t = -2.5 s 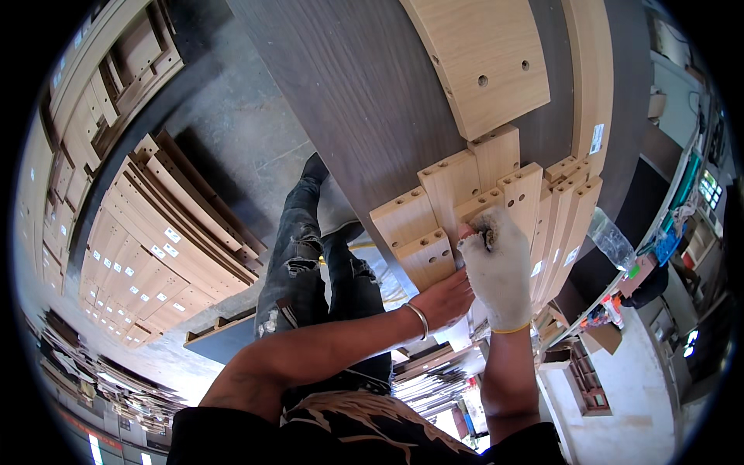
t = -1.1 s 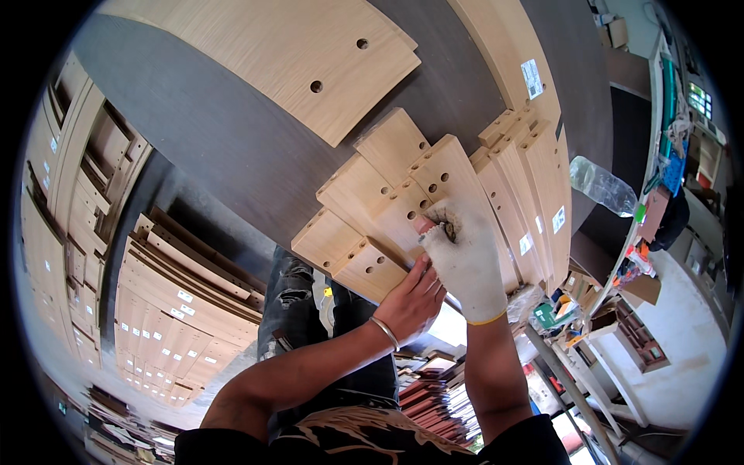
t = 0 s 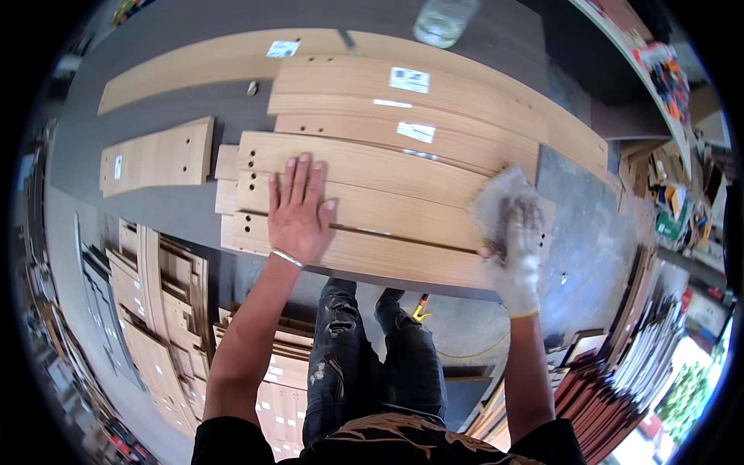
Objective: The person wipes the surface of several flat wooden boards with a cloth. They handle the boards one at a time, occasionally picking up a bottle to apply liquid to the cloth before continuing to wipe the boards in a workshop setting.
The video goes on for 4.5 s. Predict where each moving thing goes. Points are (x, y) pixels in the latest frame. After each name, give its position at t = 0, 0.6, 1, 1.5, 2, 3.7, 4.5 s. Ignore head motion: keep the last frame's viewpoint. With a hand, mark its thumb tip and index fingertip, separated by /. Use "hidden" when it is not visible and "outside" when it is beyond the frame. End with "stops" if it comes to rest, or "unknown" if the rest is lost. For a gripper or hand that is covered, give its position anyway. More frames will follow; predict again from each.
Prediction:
grey wiping cloth: (507, 203) (381, 238) (468, 227) (375, 266) (416, 218) (259, 152) (264, 251)
left hand: (326, 200)/(320, 162) (322, 199)/(316, 163) (315, 202)/(314, 168) (330, 206)/(333, 171) (337, 216)/(340, 180) (410, 238)/(410, 201) (421, 230)/(406, 183)
right hand: (494, 245)/(514, 207) (364, 256)/(363, 227) (440, 233)/(456, 205) (370, 266)/(384, 227) (390, 250)/(395, 213) (255, 199)/(247, 176) (287, 283)/(261, 276)

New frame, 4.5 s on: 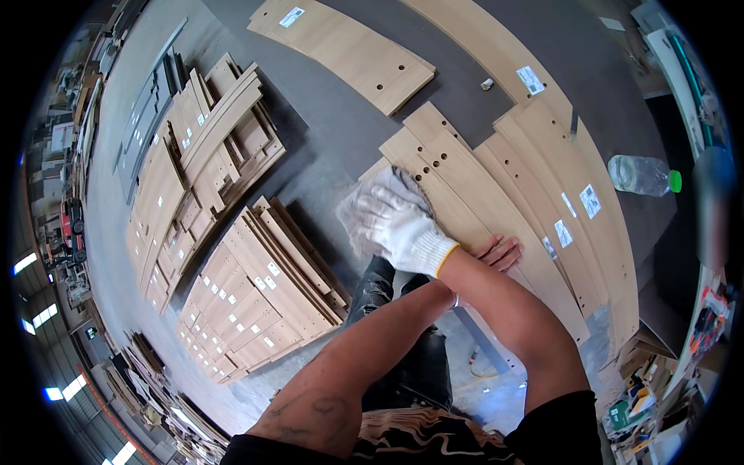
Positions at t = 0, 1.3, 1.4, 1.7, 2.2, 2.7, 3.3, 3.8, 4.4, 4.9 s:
grey wiping cloth: (381, 207) (423, 175) (424, 164) (428, 150) (423, 162) (524, 214) (552, 336) (524, 339) (549, 361) (605, 261)
left hand: (505, 290)/(523, 254) (502, 279)/(524, 252) (502, 278)/(525, 251) (504, 280)/(529, 253) (492, 241)/(524, 240) (479, 272)/(503, 251) (425, 182)/(447, 158) (421, 178)/(445, 156) (425, 180)/(447, 157) (450, 307)/(476, 276)
right hand: (381, 247)/(361, 224) (403, 211)/(399, 183) (399, 201)/(396, 172) (400, 187)/(400, 158) (406, 211)/(394, 182) (524, 248)/(524, 228) (518, 322)/(535, 309) (490, 328)/(508, 318) (538, 361)/(544, 355) (541, 278)/(577, 262)

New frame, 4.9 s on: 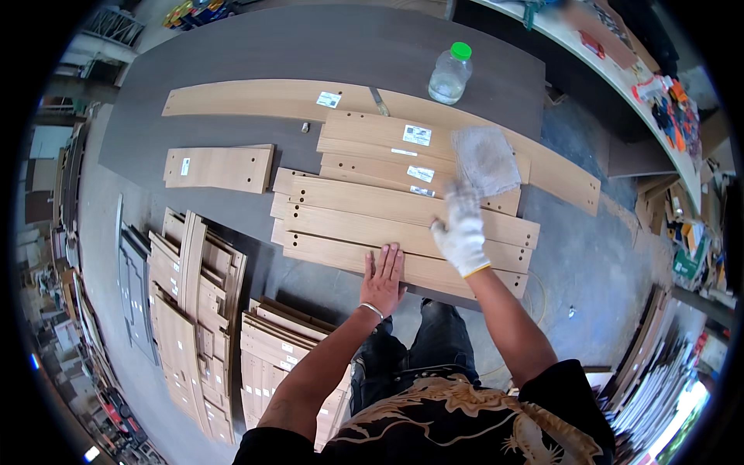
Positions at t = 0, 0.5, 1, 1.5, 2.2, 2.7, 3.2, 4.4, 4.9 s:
light wooden board with drilled holes: (401, 267) (389, 272) (402, 253) (396, 345) (343, 421) outside outside (310, 462) (310, 457)
light wooden board with drilled holes: (405, 236) (405, 236) hidden hidden (324, 404) outside (320, 460) (303, 450) (298, 448)
light wooden board with drilled holes: (407, 207) (407, 207) (397, 204) (399, 188) (319, 326) (272, 428) (288, 431) (285, 453) (285, 450)
left hand: (402, 286)/(400, 251) (402, 275)/(409, 252) (399, 263)/(405, 232) (412, 349)/(409, 328) (366, 424)/(360, 419) outside (320, 463)/(319, 458) (305, 454)/(306, 450) (310, 452)/(313, 450)
right hand: (440, 216)/(456, 181) (471, 236)/(469, 213) (449, 227)/(444, 206) (446, 222)/(437, 183) (342, 357)/(331, 339) (303, 443)/(303, 428) (295, 428)/(294, 421) (303, 449)/(302, 441) (285, 442)/(279, 438)

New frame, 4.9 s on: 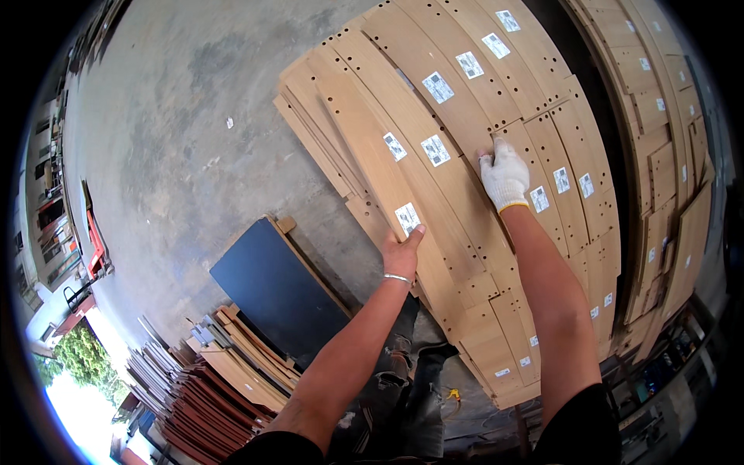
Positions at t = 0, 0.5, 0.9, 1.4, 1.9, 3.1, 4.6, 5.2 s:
light wooden board with drilled holes: (393, 195) (390, 176) (387, 180) (383, 179) hidden (388, 178) (518, 327) (518, 327)
light wooden board with drilled holes: (459, 122) (483, 156) (488, 133) (483, 127) (477, 118) (487, 136) (577, 293) (577, 293)
left hand: (422, 227)/(414, 222) (436, 224)/(413, 195) (394, 168)/(337, 168) (393, 162)/(334, 168) unknown
right hand: (481, 152)/(497, 139) (501, 187)/(514, 177) (492, 164)/(514, 130) (483, 152)/(498, 126) (483, 137)/(489, 112) (515, 223)/(542, 199) (426, 393)/(437, 384) (433, 434)/(440, 426)

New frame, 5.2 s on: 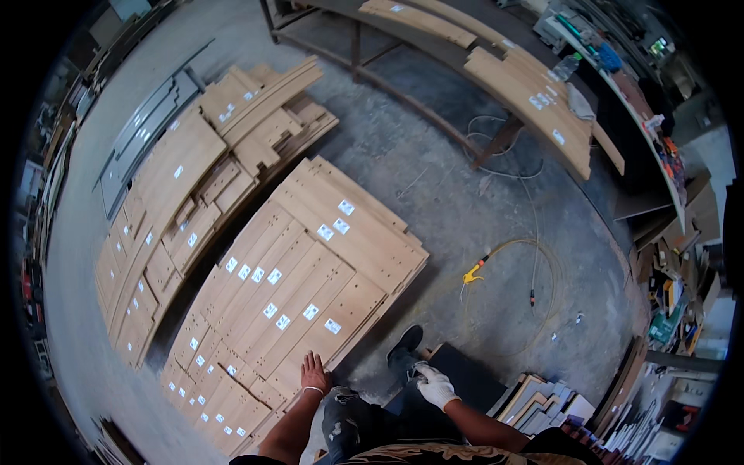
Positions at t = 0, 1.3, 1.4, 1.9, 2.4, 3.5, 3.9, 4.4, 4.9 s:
light wooden board with drilled holes: (523, 107) (538, 131) (536, 132) (539, 135) (524, 155) (504, 131) (497, 145) (505, 143) (506, 141)
light wooden board with drilled holes: (531, 98) (541, 125) (539, 127) (539, 129) (525, 146) (505, 127) (498, 139) (506, 137) (508, 137)
light wooden board with drilled holes: (539, 90) (547, 113) (545, 114) (546, 118) (531, 135) (515, 117) (503, 125) (509, 122) (512, 122)
left hand: (327, 375)/(315, 355) (512, 125)/(513, 111) (510, 124)/(511, 111) (510, 119)/(514, 107) (524, 136)/(529, 124) (539, 148)/(541, 132) (546, 150)/(545, 133) (461, 89)/(452, 72) (469, 90)/(466, 77)
right hand: (421, 382)/(420, 369) (570, 189)/(582, 194) (567, 188)/(580, 194) (577, 191)/(583, 198) (571, 223)/(568, 224) (575, 174)/(583, 165) (577, 172)/(584, 165) (581, 177)/(586, 170) (570, 157)/(574, 147)

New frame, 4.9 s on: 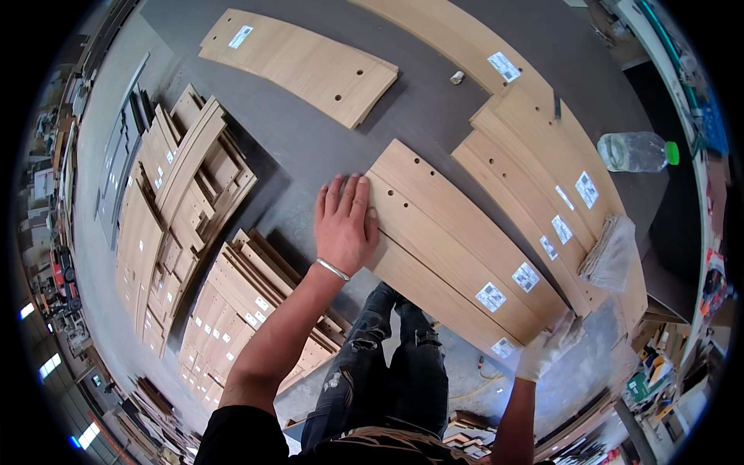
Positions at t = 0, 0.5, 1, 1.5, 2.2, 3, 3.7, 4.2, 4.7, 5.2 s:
metal scraper blade: (557, 107) (544, 80) (525, 48) (373, 169) (370, 182) (321, 200) (422, 83) (438, 78) stops
light wooden board with drilled holes: (459, 265) (445, 269) stops
light wooden board with drilled holes: (482, 230) (465, 238) stops
left hand: (368, 210)/(366, 177) (561, 119)/(547, 110) (510, 64)/(513, 67) (364, 164)/(361, 161) (364, 176)/(358, 172) (314, 195)/(310, 193) (405, 79)/(394, 71) (435, 243)/(459, 214) (409, 202)/(421, 167) (477, 266)/(491, 233)
right hand: (553, 326)/(574, 309) (479, 275)/(502, 244) (483, 275)/(505, 245) (488, 273)/(509, 244) (492, 270)/(512, 243) (492, 272)/(512, 241) (485, 273)/(508, 241) (471, 267)/(500, 239) (465, 261)/(495, 233) (530, 285)/(569, 271)

